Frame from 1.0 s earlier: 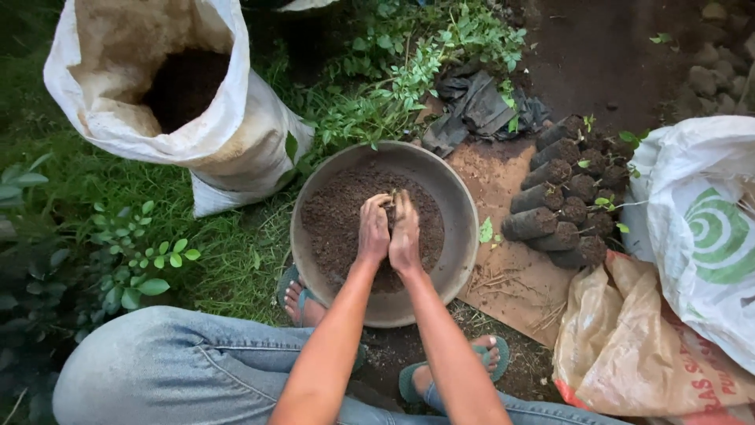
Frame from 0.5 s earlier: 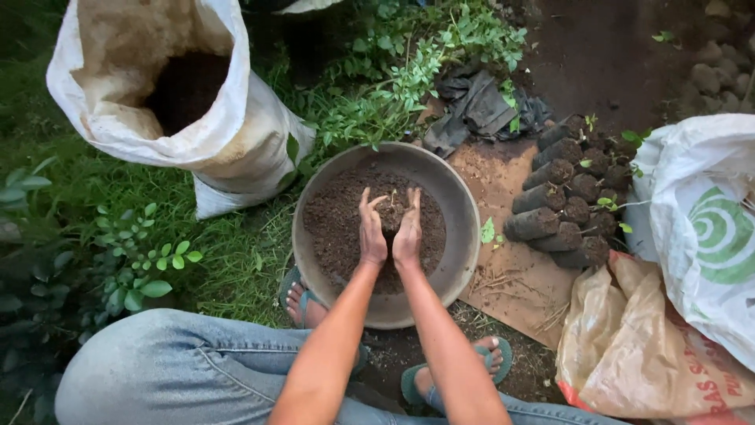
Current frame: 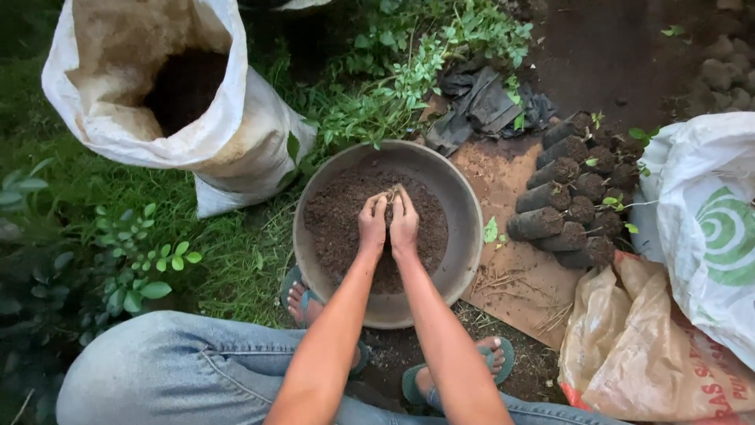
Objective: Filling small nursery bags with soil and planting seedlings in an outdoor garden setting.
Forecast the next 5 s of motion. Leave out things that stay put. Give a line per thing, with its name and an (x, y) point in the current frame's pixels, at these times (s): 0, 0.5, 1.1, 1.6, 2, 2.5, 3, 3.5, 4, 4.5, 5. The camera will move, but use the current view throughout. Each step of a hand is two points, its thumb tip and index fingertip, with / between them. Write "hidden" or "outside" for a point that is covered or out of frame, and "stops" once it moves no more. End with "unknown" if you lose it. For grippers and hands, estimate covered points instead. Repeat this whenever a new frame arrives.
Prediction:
left hand: (365, 203)/(364, 183) (363, 205)/(364, 188) (389, 214)/(376, 197) (388, 212)/(374, 195) (359, 213)/(358, 201) (382, 258)/(377, 244) (336, 238)/(340, 230) (363, 216)/(372, 201) (385, 212)/(380, 198) (380, 211)/(378, 198) (382, 203)/(380, 198)
right hand: (398, 197)/(399, 186) (403, 194)/(394, 184) (404, 205)/(398, 194) (406, 201)/(396, 193) (414, 204)/(413, 198) (406, 262)/(412, 252) (373, 297)/(374, 297) (398, 226)/(409, 208) (407, 226)/(421, 196) (416, 199)/(403, 187) (408, 195)/(401, 189)

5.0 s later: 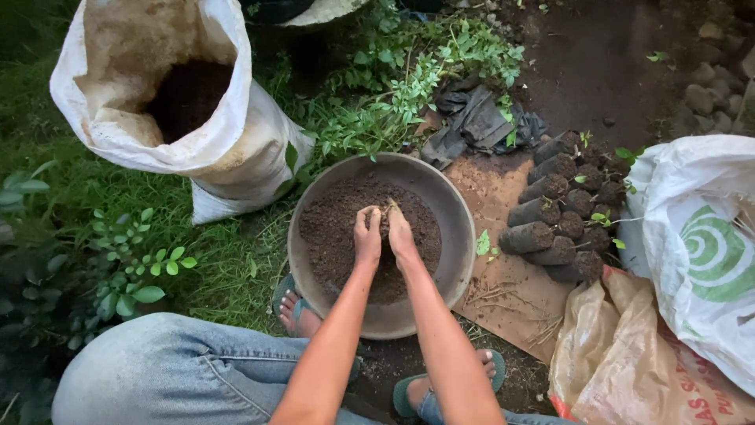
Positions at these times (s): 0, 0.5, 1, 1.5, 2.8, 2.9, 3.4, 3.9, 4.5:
left hand: (377, 212)/(375, 208) (374, 211)/(374, 205) (383, 225)/(374, 208) (369, 208)/(382, 204) (369, 206)/(374, 204) (368, 207)/(374, 203) (366, 212)/(377, 201) (351, 214)/(373, 202) (337, 189)/(363, 184)
right hand: (402, 206)/(396, 199) (407, 213)/(395, 201) (411, 215)/(400, 198) (403, 211)/(401, 199) (417, 235)/(421, 237) (421, 231)/(422, 224) (384, 247)/(396, 215) (373, 249)/(372, 224) (405, 245)/(428, 216)

